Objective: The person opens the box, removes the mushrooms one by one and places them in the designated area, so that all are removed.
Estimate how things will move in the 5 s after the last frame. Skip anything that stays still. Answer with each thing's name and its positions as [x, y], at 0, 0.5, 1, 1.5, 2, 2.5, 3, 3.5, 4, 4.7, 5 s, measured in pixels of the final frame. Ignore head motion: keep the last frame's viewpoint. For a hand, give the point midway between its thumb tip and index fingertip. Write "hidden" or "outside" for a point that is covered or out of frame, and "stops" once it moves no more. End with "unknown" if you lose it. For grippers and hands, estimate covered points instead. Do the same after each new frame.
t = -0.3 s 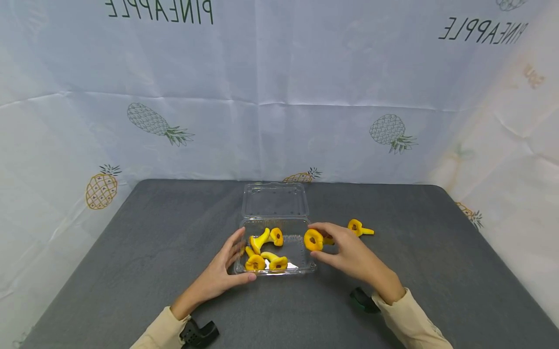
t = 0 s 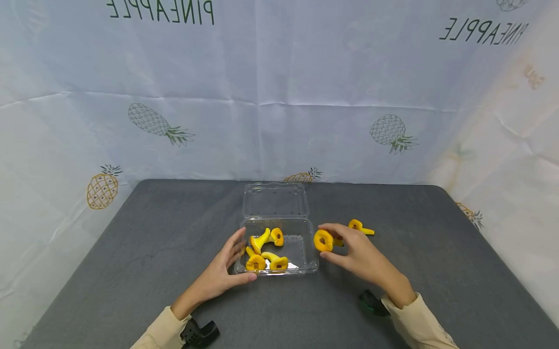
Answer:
yellow toy mushroom: [325, 240] [340, 244] [356, 244] [363, 247] stops
right hand: [320, 244] [337, 248] [353, 246] [360, 249] [363, 250] [365, 251] [368, 249] [368, 249] [369, 248] [366, 244] [360, 245]

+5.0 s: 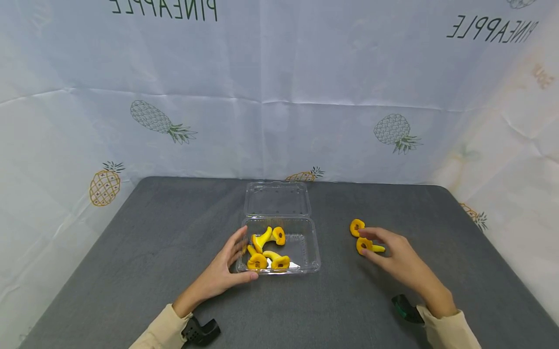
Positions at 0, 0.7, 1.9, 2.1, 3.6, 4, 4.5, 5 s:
right hand: [362, 245] [343, 246] [294, 240] [289, 240] [257, 246] [252, 245] [253, 246] [257, 248]

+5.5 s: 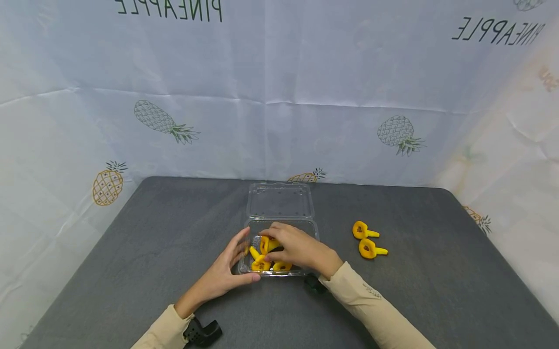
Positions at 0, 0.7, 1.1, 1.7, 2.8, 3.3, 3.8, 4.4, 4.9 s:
yellow toy mushroom: [267, 244] [270, 240] [279, 238] [302, 233] [336, 252] [345, 262] [356, 269] [363, 272] [370, 273]
right hand: [260, 250] [265, 246] [274, 242] [297, 237] [332, 257] [342, 267] [353, 276] [360, 280] [367, 281]

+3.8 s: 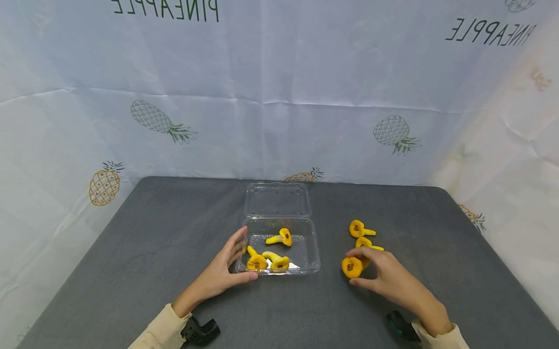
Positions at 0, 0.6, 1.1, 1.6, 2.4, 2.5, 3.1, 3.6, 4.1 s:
yellow toy mushroom: [353, 267] [360, 270] [366, 271] [373, 269] stops
right hand: [350, 274] [356, 278] [363, 279] [372, 278] stops

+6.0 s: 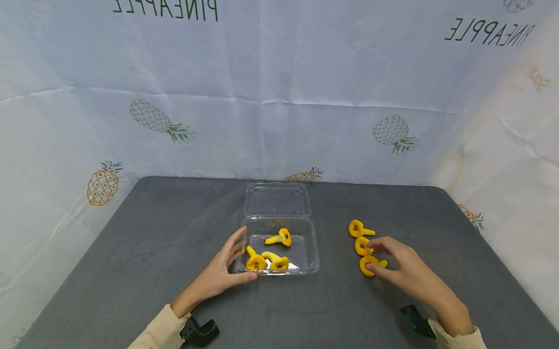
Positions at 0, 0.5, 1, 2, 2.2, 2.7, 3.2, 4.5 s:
right hand: [367, 260] [354, 261] [335, 256] [305, 249] [301, 247] [289, 243] [283, 242] [280, 247]

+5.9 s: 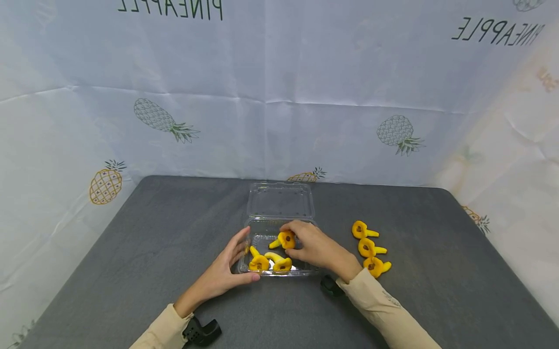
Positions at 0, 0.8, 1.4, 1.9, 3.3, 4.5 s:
yellow toy mushroom: [286, 239] [290, 243] [287, 243] [298, 240] [342, 233] [369, 221]
right hand: [282, 245] [285, 247] [280, 247] [291, 245] [337, 237] [368, 225]

